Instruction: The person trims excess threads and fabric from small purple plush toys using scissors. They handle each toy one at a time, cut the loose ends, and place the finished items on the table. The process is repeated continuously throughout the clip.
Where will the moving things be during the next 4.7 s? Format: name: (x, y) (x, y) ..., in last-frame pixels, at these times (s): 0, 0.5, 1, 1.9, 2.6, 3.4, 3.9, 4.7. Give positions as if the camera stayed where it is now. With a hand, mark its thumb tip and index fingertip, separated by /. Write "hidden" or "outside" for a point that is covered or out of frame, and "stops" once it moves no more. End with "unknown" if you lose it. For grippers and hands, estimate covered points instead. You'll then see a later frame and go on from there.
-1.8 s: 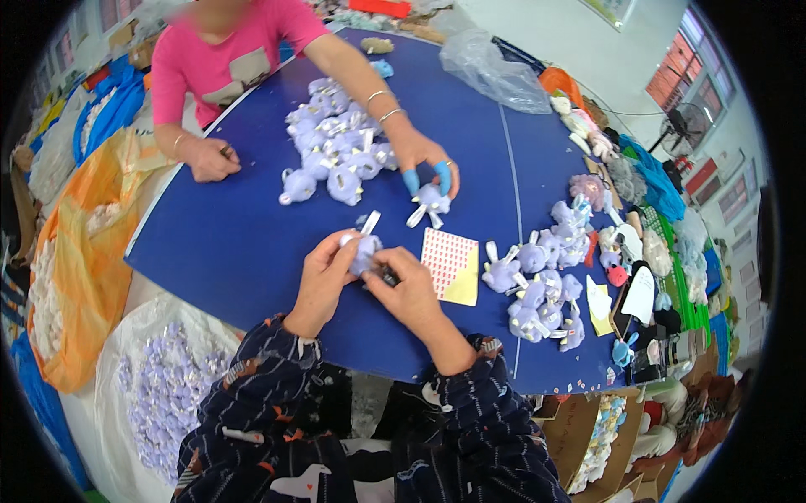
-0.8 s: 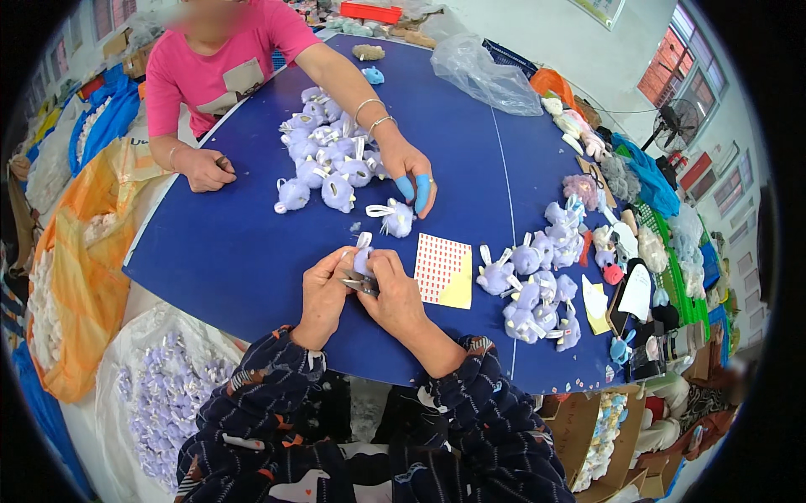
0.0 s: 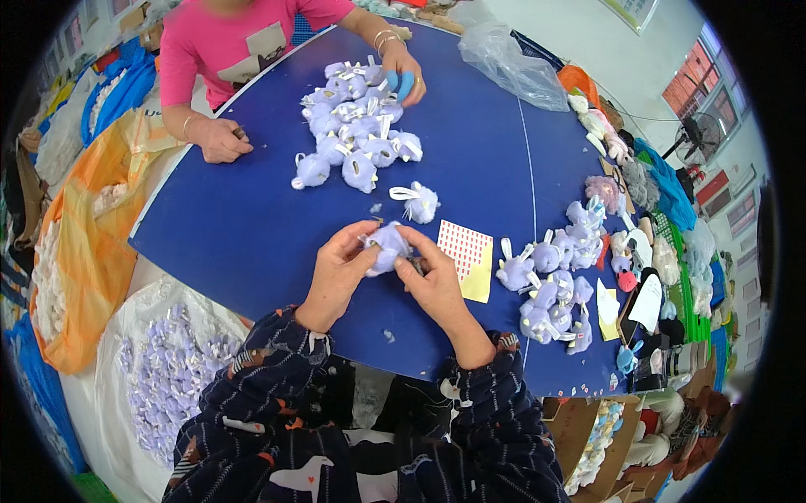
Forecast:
small metal thread snips: (417, 263) (421, 257) (437, 244) (437, 244) (443, 239) (409, 204) (520, 296) (610, 385)
small purple plush toy: (387, 248) (386, 247) (401, 242) (408, 247) (393, 250) hidden hidden hidden
small purple plush toy: (421, 202) (421, 202) (421, 202) (421, 202) (421, 202) (407, 199) (380, 270) (351, 281)
left hand: (376, 248)/(377, 227) (382, 252)/(394, 247) (388, 248)/(376, 233) (397, 267)/(389, 264) (393, 261)/(392, 238) (96, 315)/(110, 264) (372, 279)/(370, 244) (353, 290)/(333, 244)
right hand: (397, 265)/(399, 232) (401, 261)/(396, 230) (408, 245)/(403, 239) (400, 246)/(408, 235) (421, 234)/(407, 238) (404, 214)/(421, 191) (407, 300)/(421, 267) (611, 379)/(612, 378)

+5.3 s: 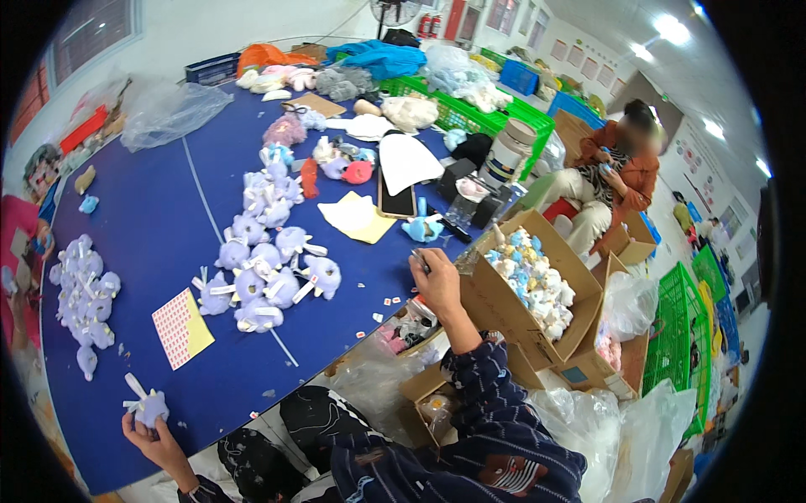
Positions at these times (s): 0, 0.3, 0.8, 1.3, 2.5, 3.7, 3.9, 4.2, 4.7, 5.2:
small metal thread snips: (422, 263) (413, 262) (409, 257) (371, 241) (272, 424) (277, 453) (294, 416) (305, 411) (425, 250) (295, 412)
small purple plush toy: (151, 409) (154, 408) (164, 405) (164, 407) (147, 398) (147, 398) (147, 398) (147, 398) (155, 382) (223, 411)
yellow sheet of red stickers: (183, 328) (183, 328) (183, 328) (183, 328) (214, 383) (225, 422) (242, 409) (245, 409) (387, 242) (381, 257)
left hand: (152, 419)/(128, 410) (159, 421)/(137, 408) (171, 419)/(151, 401) (175, 420)/(155, 403) (260, 447)/(256, 436) (261, 451)/(255, 446) (253, 448)/(249, 437) (255, 450)/(257, 437) (148, 384)/(134, 374) (229, 423)/(208, 406)
right hand: (414, 261)/(418, 254) (404, 260)/(408, 251) (402, 258)/(405, 241) (365, 244)/(372, 236) (276, 426)/(248, 395) (274, 439)/(247, 433) (275, 421)/(267, 414) (289, 432)/(288, 432) (403, 254)/(401, 257) (284, 403)/(269, 398)

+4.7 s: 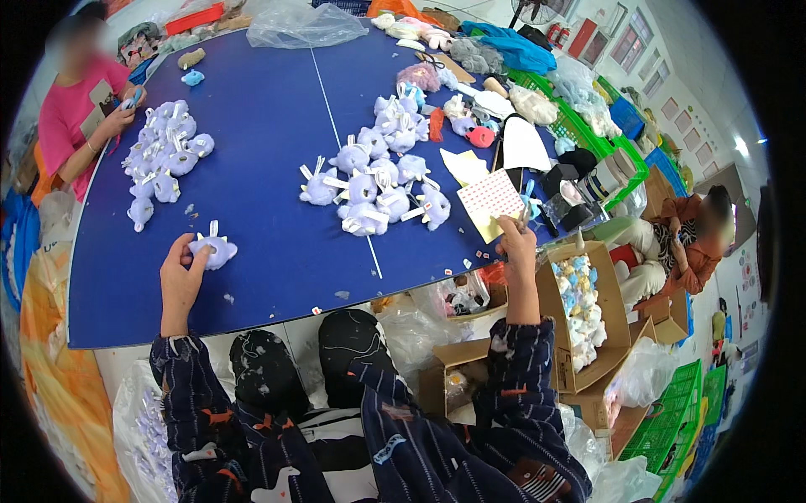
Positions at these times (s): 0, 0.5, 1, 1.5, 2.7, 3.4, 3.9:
small metal thread snips: (521, 224) (368, 318) (361, 313) (355, 307) (351, 318) (433, 332) (492, 318)
small purple plush toy: (213, 251) (285, 297) (294, 312) (293, 312) (296, 320) (396, 318) (455, 295)
left hand: (204, 250)/(192, 238) (283, 312)/(269, 287) (295, 328)/(281, 303) (289, 328)/(278, 310) (295, 335)/(276, 314) (308, 327)/(306, 303) (242, 286)/(241, 277)
right hand: (502, 219)/(498, 222) (356, 307)/(350, 295) (326, 315)/(319, 301) (322, 315)/(324, 315) (328, 323)/(329, 295) (416, 330)/(415, 316) (469, 310)/(471, 304)

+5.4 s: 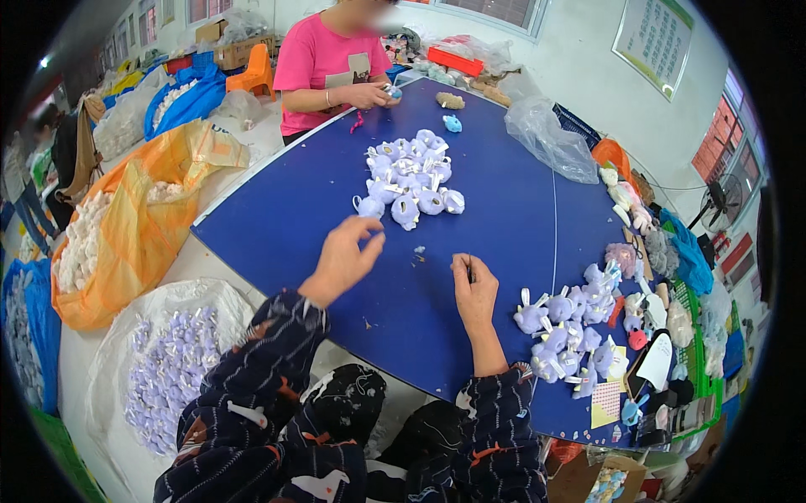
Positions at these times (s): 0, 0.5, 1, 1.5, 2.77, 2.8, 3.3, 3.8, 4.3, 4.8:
small metal thread snips: (471, 270) (467, 280) (463, 293) (471, 290) (472, 283) (474, 282) (474, 286) (498, 286) (493, 284) (476, 285)
small purple plush toy: (370, 207) (407, 242) (431, 271) (426, 275) (427, 290) (428, 290) (432, 271) (450, 268) (449, 266) (437, 267)
left hand: (381, 240)/(378, 230) (405, 254)/(405, 222) (427, 282)/(431, 256) (426, 278)/(436, 259) (425, 269)/(430, 283) (425, 269)/(429, 282) (425, 271)/(427, 254) (442, 271)/(444, 252) (439, 270)/(440, 254) (423, 272)/(424, 255)
right hand: (456, 261)/(458, 260) (447, 274)/(452, 262) (436, 287)/(449, 262) (440, 287)/(445, 281) (452, 276)/(445, 278) (453, 276)/(445, 277) (455, 277)/(453, 274) (473, 275)/(474, 271) (470, 273)/(472, 271) (455, 279)/(458, 275)

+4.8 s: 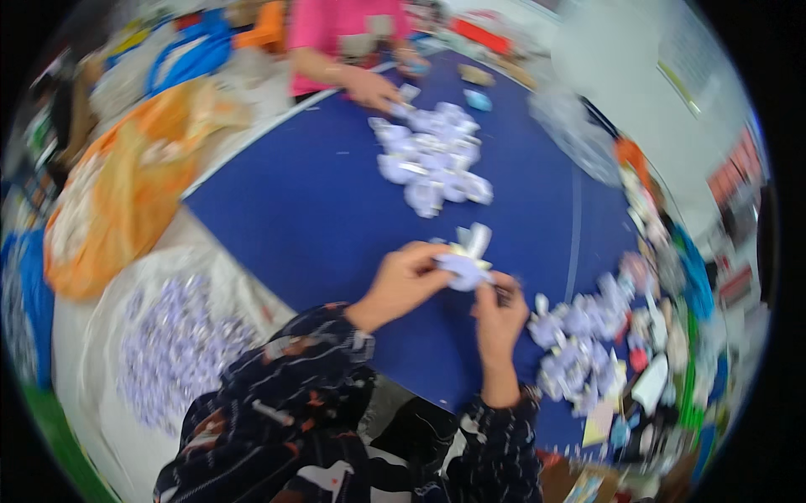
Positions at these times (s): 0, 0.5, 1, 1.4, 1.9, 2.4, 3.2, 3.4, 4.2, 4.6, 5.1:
small metal thread snips: (502, 294) (511, 301) (509, 297) (488, 292) (478, 284) (507, 289) (516, 294) (506, 292) (495, 288) (502, 290) (513, 292)
small purple plush toy: (463, 268) (454, 266) (398, 206) (426, 237) (440, 265) (460, 275) (472, 275) (343, 232) hidden hidden hidden
small purple plush toy: (424, 196) (424, 196) (424, 196) (424, 196) (424, 196) (424, 196) (424, 196) (424, 196) (446, 230) (465, 257) (471, 272)
left hand: (449, 273)/(451, 253) (434, 262)/(444, 245) (380, 214)/(388, 205) (412, 244)/(412, 226) (424, 264)/(422, 251) (438, 262)/(439, 263) (452, 257)/(450, 259) (359, 211)/(389, 212) (457, 243)/(445, 213) (479, 274)/(468, 242) (475, 272)/(475, 257)
right hand: (481, 284)/(485, 279) (492, 285)/(483, 284) (489, 283)/(479, 284) (467, 282)/(469, 273) (466, 281)/(465, 276) (484, 281)/(481, 277) (494, 287)/(495, 283) (487, 281)/(479, 279) (478, 276)/(475, 274) (481, 280)/(479, 272) (492, 281)/(488, 275)

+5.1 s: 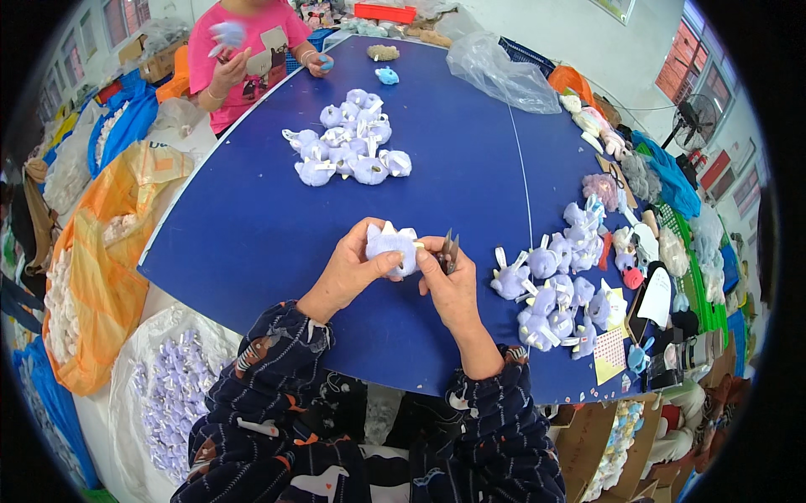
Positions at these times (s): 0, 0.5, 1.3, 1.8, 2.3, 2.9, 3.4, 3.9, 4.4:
small metal thread snips: (448, 254) (433, 261) (424, 264) (433, 262) (447, 251) (460, 247) (455, 246) (447, 252) (442, 258)
small purple plush toy: (394, 249) (386, 253) (387, 258) (395, 247) (391, 255) (401, 262) (403, 250) (271, 268) hidden
left hand: (395, 248)/(396, 233) (393, 243)/(389, 239) (399, 255)/(401, 247) (398, 245)/(400, 228) (402, 254)/(399, 245) (410, 260)/(411, 246) (395, 241)/(407, 233) (249, 208)/(302, 205) (337, 188)/(322, 168)
right hand: (420, 251)/(417, 246) (407, 257)/(409, 249) (398, 268)/(408, 259) (405, 259)/(417, 243) (421, 244)/(420, 241) (433, 239)/(429, 244) (430, 238)/(428, 236) (422, 243)/(418, 254) (416, 251)/(412, 259)

